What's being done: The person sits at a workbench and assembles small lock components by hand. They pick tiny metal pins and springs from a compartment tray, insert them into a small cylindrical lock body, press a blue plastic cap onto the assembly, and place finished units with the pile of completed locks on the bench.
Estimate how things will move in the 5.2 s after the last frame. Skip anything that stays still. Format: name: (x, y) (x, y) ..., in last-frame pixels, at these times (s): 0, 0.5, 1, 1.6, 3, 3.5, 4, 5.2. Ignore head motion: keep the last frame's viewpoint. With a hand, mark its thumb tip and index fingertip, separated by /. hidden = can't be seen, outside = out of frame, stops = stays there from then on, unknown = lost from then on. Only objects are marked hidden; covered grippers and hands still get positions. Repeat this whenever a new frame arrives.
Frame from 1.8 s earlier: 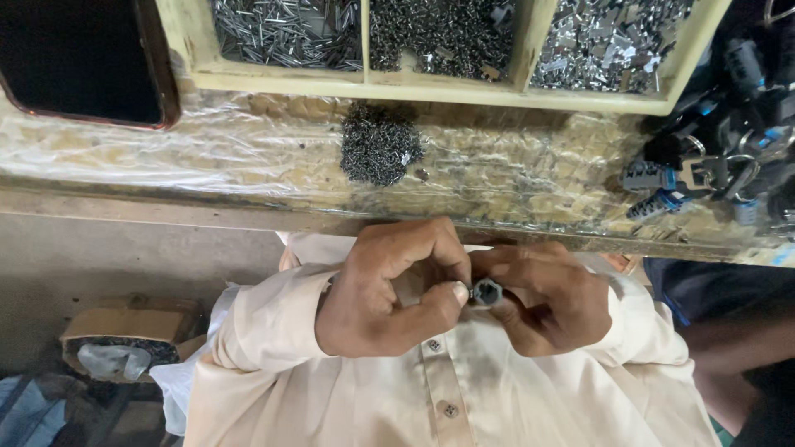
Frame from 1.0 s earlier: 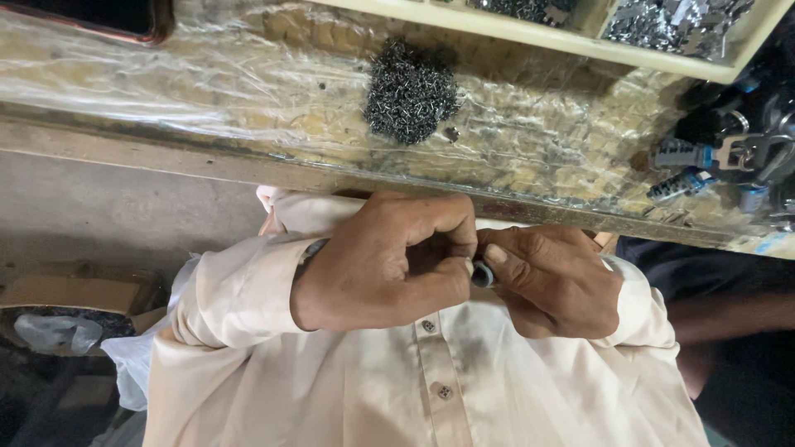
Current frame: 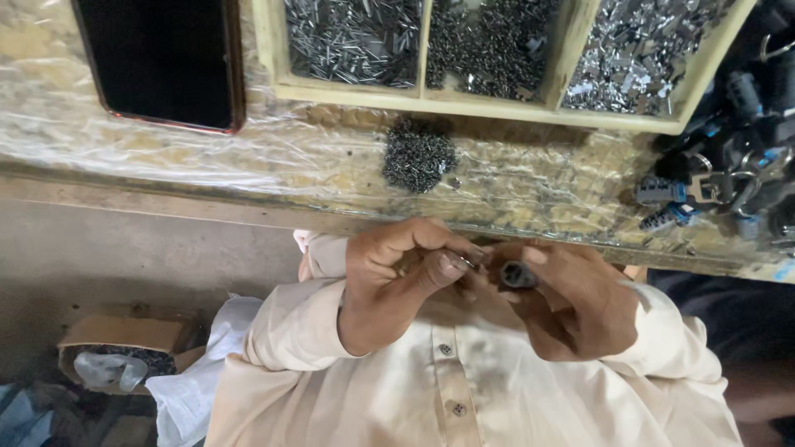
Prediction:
gray cylindrical lock body: (517, 274) hidden hidden (489, 291) (484, 242) (483, 243) (490, 230) hidden
left hand: (455, 260)/(471, 250) (472, 305)/(470, 296) (477, 305)/(481, 294) (449, 286)/(449, 285) (474, 263)/(478, 260) (490, 262)/(477, 263) (487, 256)/(489, 253) (454, 267)/(458, 256)
right hand: (517, 290)/(523, 251) (490, 301)/(490, 280) (479, 307)/(497, 279) (488, 310)/(497, 257) unknown

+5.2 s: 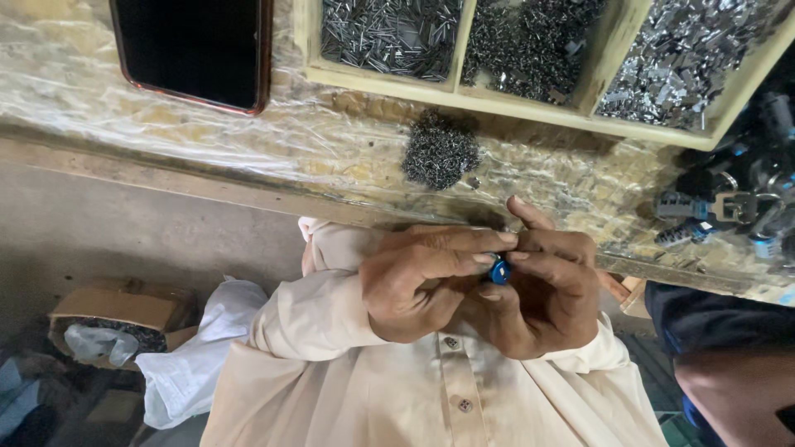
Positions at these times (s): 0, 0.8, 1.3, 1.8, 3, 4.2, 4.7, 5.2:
bunch of keys with blue-capped lock cylinders: (708, 214) (708, 214) (678, 208) (758, 239) (689, 241) (706, 196) stops
gray cylindrical lock body: hidden hidden (472, 314) (530, 278) hidden hidden hidden hidden
blue plastic cap: (498, 271) (456, 315) (484, 321) (541, 282) hidden hidden hidden hidden
small metal plate: hidden hidden hidden hidden hidden hidden (511, 362) (442, 300)
left hand: (463, 267)/(471, 257) (458, 311)/(463, 271) (473, 332)/(483, 311) (537, 295)/(547, 265) (533, 313)/(539, 246) (515, 296)/(517, 262) (500, 369)/(505, 350) (440, 305)/(430, 286)
right hand: (499, 277)/(526, 254) (484, 318)/(484, 327) (699, 226)/(753, 216) (723, 291)/outside outside (673, 147)/(697, 111) (520, 357)/(530, 353) (485, 218)/(494, 214)

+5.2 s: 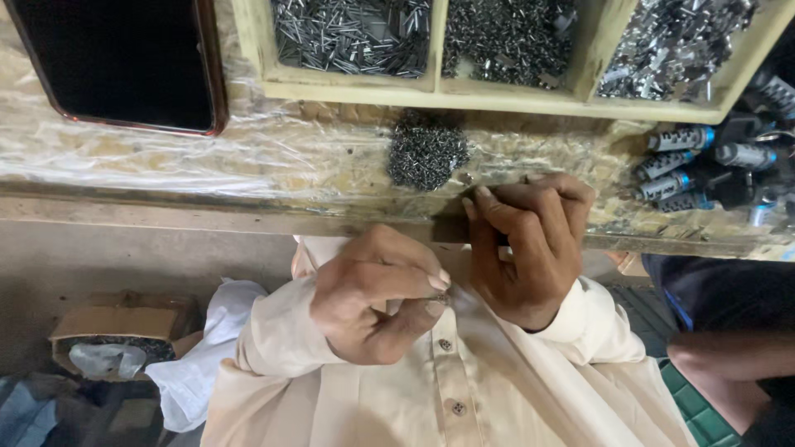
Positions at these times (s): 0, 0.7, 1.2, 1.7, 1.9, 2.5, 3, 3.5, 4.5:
small metal plate: (441, 297) (449, 295) (452, 273) (496, 267) (505, 275) (449, 296) (470, 252) (456, 241) (502, 272)
left hand: (440, 301)/(428, 285) (439, 295)/(448, 293) (437, 271)/(448, 260) (485, 279)/(476, 261) (484, 285)/(485, 268) (462, 288)/(458, 278) (453, 259)/(461, 248) (435, 241)/(439, 236) (498, 277)/(501, 262)
right hand: (477, 203)/(486, 200) (539, 198)/(555, 184) (507, 178)/(515, 172) (520, 271)/(526, 263) (527, 267)/(527, 263) (482, 263)/(507, 232) (489, 101)/(467, 64) (434, 64)/(402, 26) (515, 272)/(530, 267)

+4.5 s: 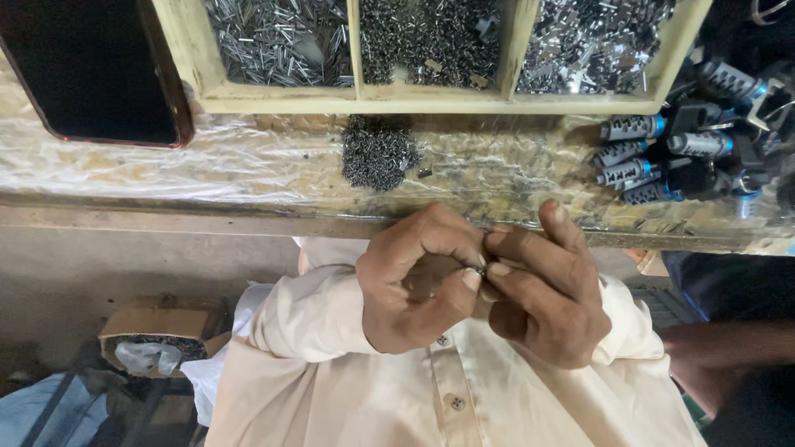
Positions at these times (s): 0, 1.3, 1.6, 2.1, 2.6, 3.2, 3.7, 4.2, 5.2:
gray cylindrical lock body: hidden hidden (494, 273) (487, 285) (501, 285) (487, 294) hidden hidden (446, 239)
small metal plate: (481, 271) (464, 255) (461, 277) hidden hidden hidden hidden hidden hidden
left hand: (471, 276)/(474, 261) (449, 262)/(456, 246) (444, 283)/(453, 276) (458, 298)/(451, 287) (454, 290)/(455, 282) (448, 307)/(439, 297) (514, 308)/(534, 243) (470, 259)/(465, 258) (451, 250)/(440, 245)
right hand: (498, 272)/(512, 266) (510, 51)/(514, 8) (509, 283)/(494, 258) (495, 293)/(480, 258) (508, 291)/(510, 254) (506, 291)/(482, 257) (474, 264)/(513, 233) outside (501, 247)/(493, 208)

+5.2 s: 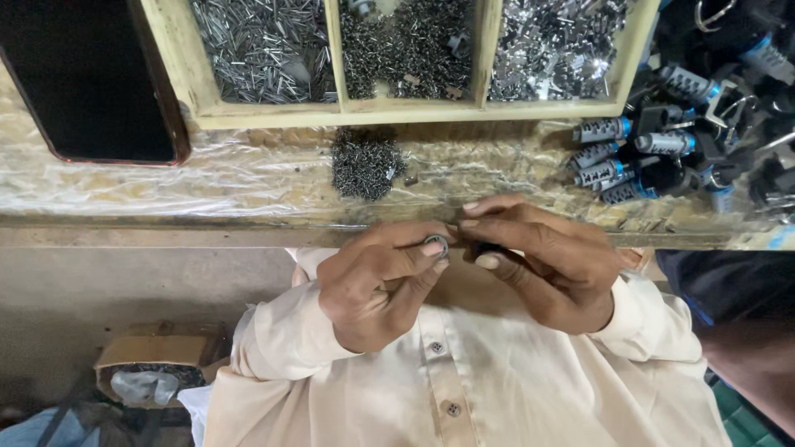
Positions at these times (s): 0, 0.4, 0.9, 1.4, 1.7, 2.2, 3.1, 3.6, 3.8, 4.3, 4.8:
bunch of keys with blue-capped lock cylinders: (636, 155) (636, 155) (636, 155) (636, 155) (613, 162) (623, 159) (601, 180) (614, 179) (601, 181) (626, 181) (554, 251)
gray cylindrical lock body: (435, 246) (438, 267) (442, 290) (445, 311) hidden hidden (440, 257) (446, 256) (448, 256) (453, 255) hidden
blue plastic cap: hidden (478, 261) (430, 300) (456, 314) (453, 258) (464, 256) (450, 258) (460, 259) (455, 260) (462, 255) (493, 275)
left hand: (441, 256)/(430, 252) (451, 253)/(440, 248) (428, 300)/(416, 240) (464, 322)/(474, 297) (449, 267)/(447, 246) (466, 262)/(466, 241) (453, 265)/(452, 239) (457, 268)/(462, 244) (454, 266)/(461, 243) (460, 262)/(466, 239) (493, 279)/(497, 254)
right hand: (490, 252)/(479, 214) (479, 275)/(494, 240) (449, 305)/(454, 294) (529, 325)/(575, 269) (657, 161)/(675, 142) (686, 178)/(690, 141) (638, 216)/(676, 180) (670, 207)/(714, 205) (711, 230)/(710, 201) (697, 216)/(700, 186) (582, 277)/(587, 261)

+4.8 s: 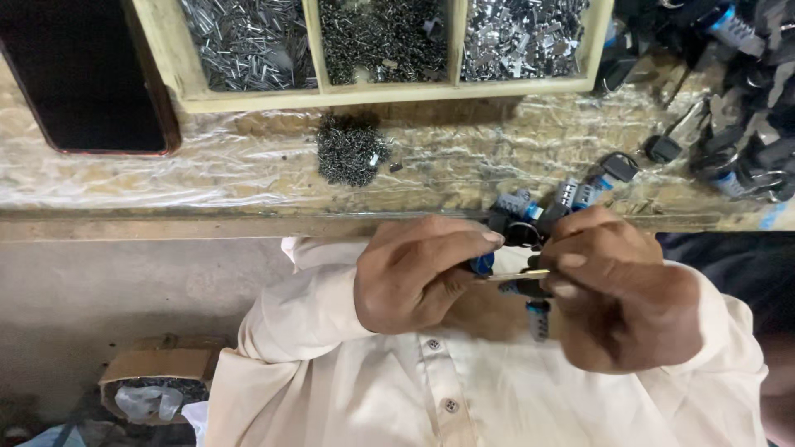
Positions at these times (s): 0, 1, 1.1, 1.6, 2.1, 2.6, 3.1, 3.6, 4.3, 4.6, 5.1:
small metal plate: hidden hidden hidden hidden hidden hidden hidden (438, 279) (415, 314) (422, 292) (416, 300)
left hand: (483, 269)/(484, 240) (451, 228)/(430, 174) (452, 231)/(434, 182) (449, 247)/(438, 205) (440, 259)/(419, 212) (456, 266)/(439, 227) (452, 327)/(467, 284) (425, 293)/(410, 285) (409, 302)/(422, 293) (416, 289)/(419, 276) (405, 301)/(414, 290)
right hand: (571, 263)/(572, 243) outside outside (599, 73)/(559, 54) (589, 92)/(583, 68) (598, 72)/(590, 51) (457, 283)/(474, 281) (467, 194)/(443, 140) (508, 186)/(512, 176) (521, 189)/(516, 171) (500, 221)/(471, 194)

